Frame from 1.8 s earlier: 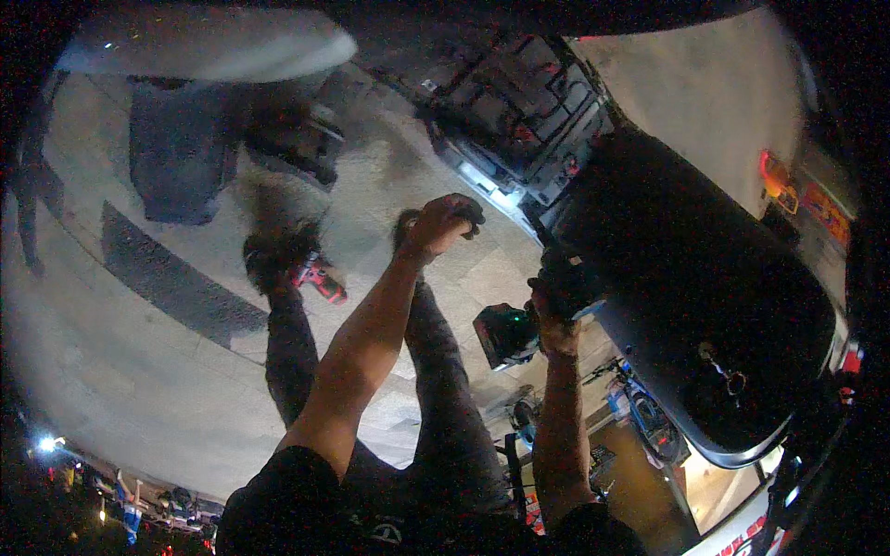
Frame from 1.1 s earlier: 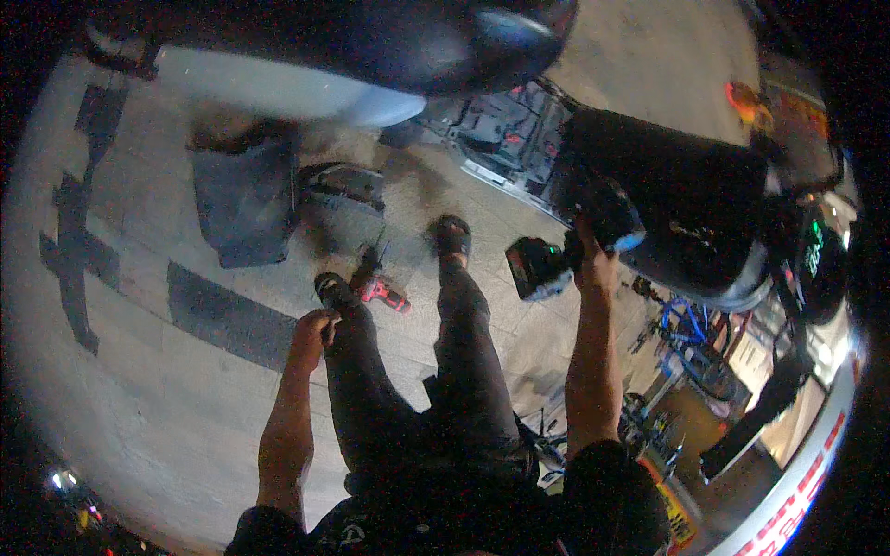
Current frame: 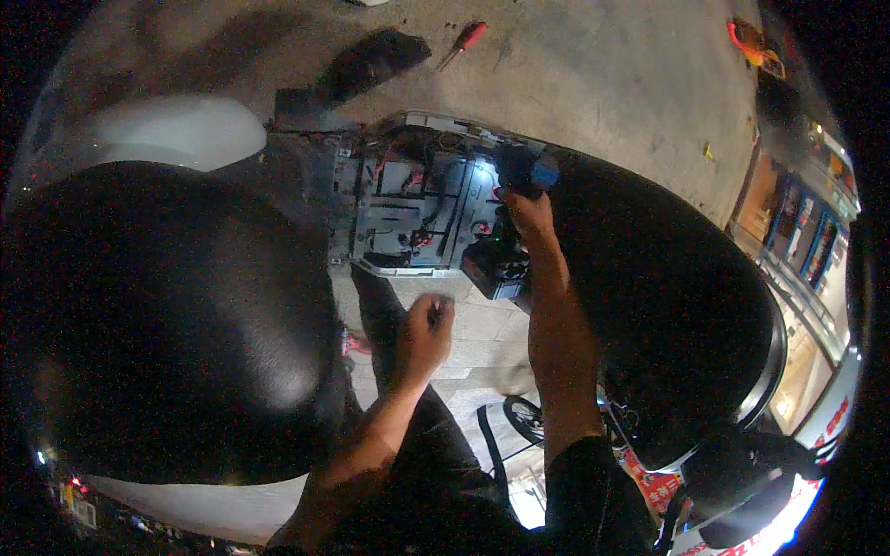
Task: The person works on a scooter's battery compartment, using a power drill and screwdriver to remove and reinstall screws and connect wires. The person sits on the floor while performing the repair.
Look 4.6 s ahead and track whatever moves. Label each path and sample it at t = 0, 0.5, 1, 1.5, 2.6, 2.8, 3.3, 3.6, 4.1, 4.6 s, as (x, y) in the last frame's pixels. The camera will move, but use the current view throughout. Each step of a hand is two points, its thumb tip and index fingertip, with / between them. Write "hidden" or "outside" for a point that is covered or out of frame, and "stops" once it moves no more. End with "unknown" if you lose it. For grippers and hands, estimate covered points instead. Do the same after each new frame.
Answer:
blue cordless impact driver: (517, 195) (521, 199) (513, 205) (499, 195) (507, 201) (506, 201) (532, 242) (536, 236) (448, 182) (439, 169)
bunch of dark bolts: (435, 311) hidden hidden hidden hidden hidden hidden (469, 101) hidden hidden
left hand: (450, 301)/(447, 301) (461, 130)/(458, 125) (455, 143)/(452, 124) (452, 140)/(450, 123) (453, 149)/(471, 146) (457, 151)/(473, 151) (471, 153)/(469, 151) (496, 105)/(486, 106) (371, 105)/(367, 102) (351, 147)/(355, 155)
right hand: (499, 188)/(504, 183) (500, 201)/(506, 189) (496, 207)/(502, 192) (487, 204)/(491, 193) (489, 206)/(492, 194) (486, 208)/(492, 198) (507, 242)/(511, 225) (513, 240)/(515, 224) (427, 206)/(433, 186) (420, 193)/(424, 178)

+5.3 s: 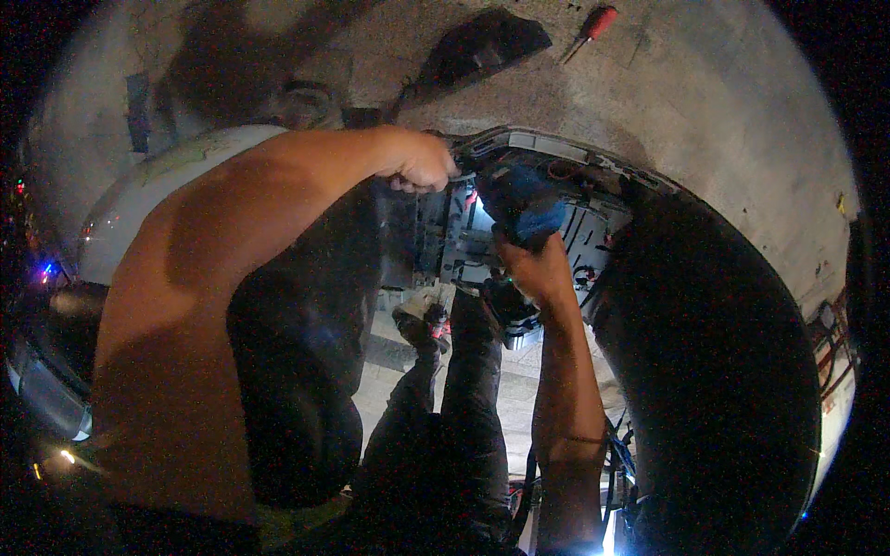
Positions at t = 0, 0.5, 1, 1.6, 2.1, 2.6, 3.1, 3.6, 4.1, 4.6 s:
blue cordless impact driver: (520, 215) (528, 211) (481, 217) (478, 233) (484, 249) (506, 278) (573, 326) (584, 255) (588, 283) (513, 248)
bunch of dark bolts: hidden hidden hidden hidden hidden hidden (512, 131) (446, 218) (424, 249) (413, 264)
left hand: (437, 191)/(451, 189) (441, 187)/(454, 183) (451, 155)/(449, 161) (467, 150)/(470, 146) (444, 170)/(471, 174) (447, 173)/(465, 168) (548, 139)/(535, 145) (690, 172)/(680, 167) (452, 289)/(454, 284) (425, 259)/(419, 256)
right hand: (503, 237)/(509, 224) (511, 236)/(511, 220) (502, 237)/(509, 203) (487, 261)/(503, 228) (475, 282)/(491, 231) (482, 313)/(505, 264) (537, 342)/(549, 319) (576, 319)/(589, 298) (580, 280)/(576, 256) (519, 246)/(518, 240)

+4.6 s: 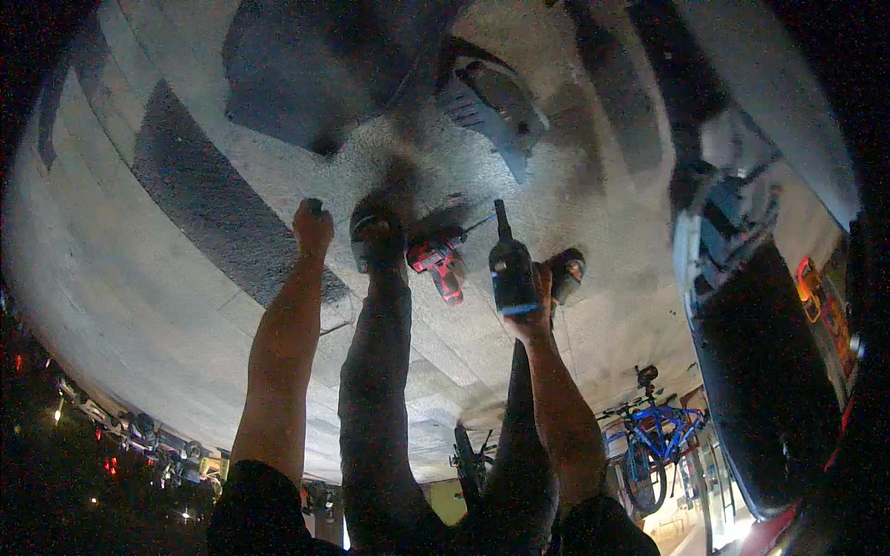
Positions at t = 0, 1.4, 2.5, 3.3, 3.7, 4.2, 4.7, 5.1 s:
blue cordless impact driver: (513, 275) (581, 251) stops
straight metal bar bracket: hidden (736, 239) (749, 245) (755, 250) (750, 256) (744, 262) (758, 275) (749, 290)
bunch of dark bolts: (314, 207) (303, 181) stops
left hand: (328, 209)/(322, 200) (519, 272)/(510, 249) (726, 278)/(721, 256) (719, 287)/(722, 268) (705, 284)/(704, 266) (703, 285)/(710, 264) (697, 286)/(702, 272) (674, 305)/(682, 295)
right hand: (514, 276)/(518, 267) (676, 279)/(672, 278) (714, 273)/(714, 265) (762, 233)/(763, 230) (757, 236)/(764, 237) (756, 228)/(751, 226) (771, 228)/(761, 222) (770, 241)/(758, 231)

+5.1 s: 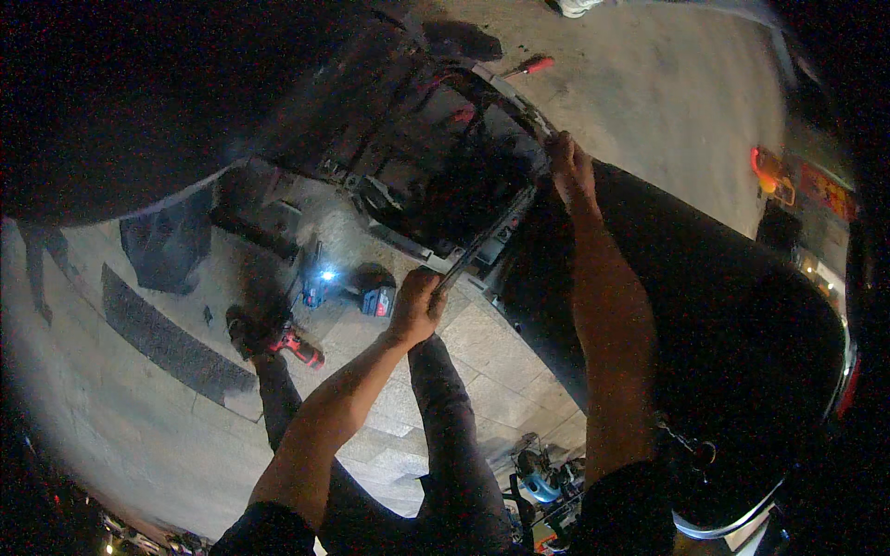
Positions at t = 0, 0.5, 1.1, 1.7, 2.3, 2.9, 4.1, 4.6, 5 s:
straight metal bar bracket: (487, 234) (261, 405) (162, 352) (127, 374) stops
black metal frame bracket: (396, 136) hidden hidden (444, 108) (404, 76) (389, 87) (382, 83) (380, 78) (392, 58)
left hand: (440, 294)/(440, 282) (285, 426)/(282, 419) (177, 375)/(174, 370) (396, 178)/(371, 124) (374, 102)/(365, 58) (374, 131)/(337, 84) (367, 103)/(332, 96) (409, 78)/(349, 57) outside/(381, 33)
right hand: (561, 140)/(554, 139) (572, 193)/(575, 181) (559, 96)/(559, 108) (481, 28)/(498, 20) outside outside outside outside outside

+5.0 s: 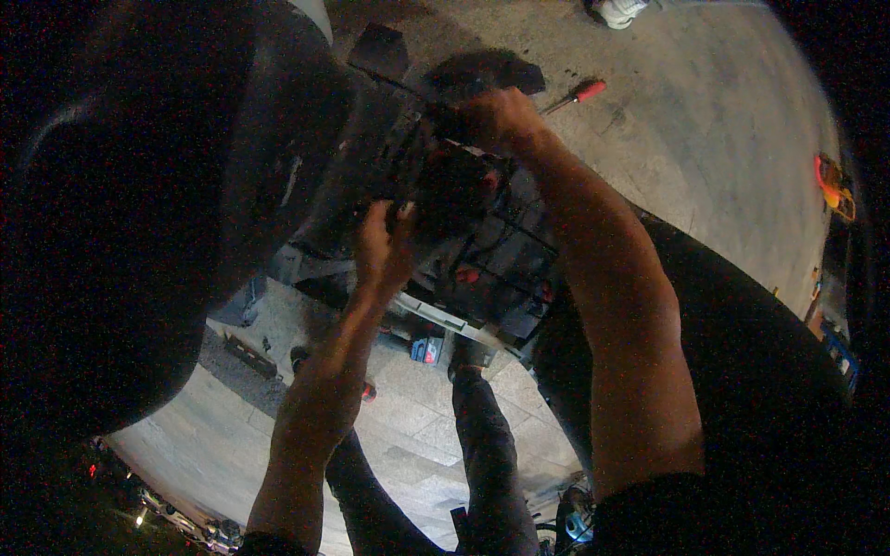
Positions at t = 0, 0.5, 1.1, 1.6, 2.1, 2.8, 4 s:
left hand: (412, 205)/(400, 207) (419, 207)/(410, 208) (407, 200)/(394, 198) (422, 217)/(414, 207) (427, 196)/(420, 192) (415, 204)/(405, 194) (420, 181)/(411, 185)
right hand: (461, 126)/(467, 117) (461, 122)/(456, 103) (455, 119)/(454, 103) (469, 111)/(468, 99) (465, 119)/(466, 104) (471, 116)/(472, 98) (477, 114)/(477, 102)

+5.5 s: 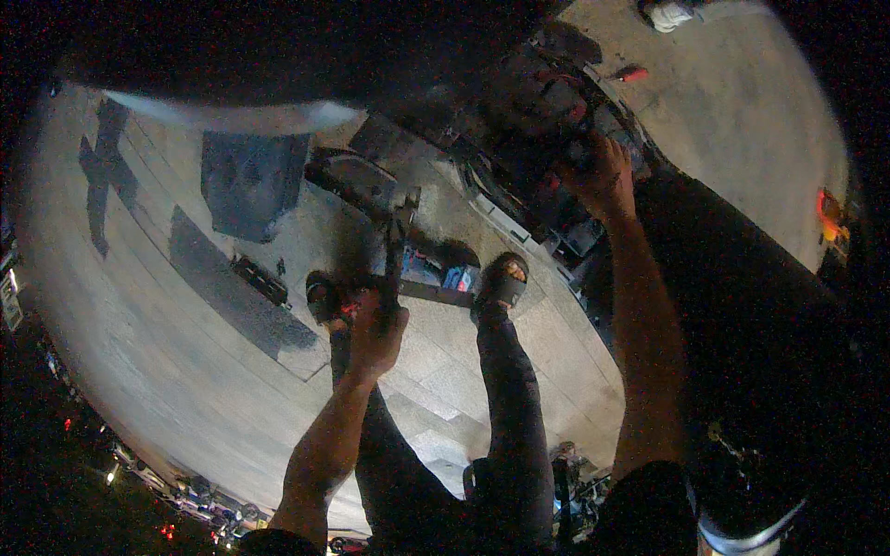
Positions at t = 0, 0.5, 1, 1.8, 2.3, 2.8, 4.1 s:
blue cordless impact driver: (428, 268) (428, 268) (428, 268) (428, 268) (428, 268) (428, 268) (300, 367)
black metal frame bracket: (403, 271) (397, 299) (264, 312) (234, 296) stops
left hand: (399, 311)/(390, 301) (379, 329)/(378, 317) (256, 333)/(261, 330) (253, 327)/(257, 323) (348, 334)/(345, 318) (349, 313)/(343, 297) (278, 373)/(285, 368)
right hand: (570, 165)/(587, 137) (468, 312)/(475, 287) (289, 346)/(275, 300) (472, 488)/(482, 466) (522, 374)/(525, 358) (433, 313)/(451, 291) (362, 319)/(378, 301)

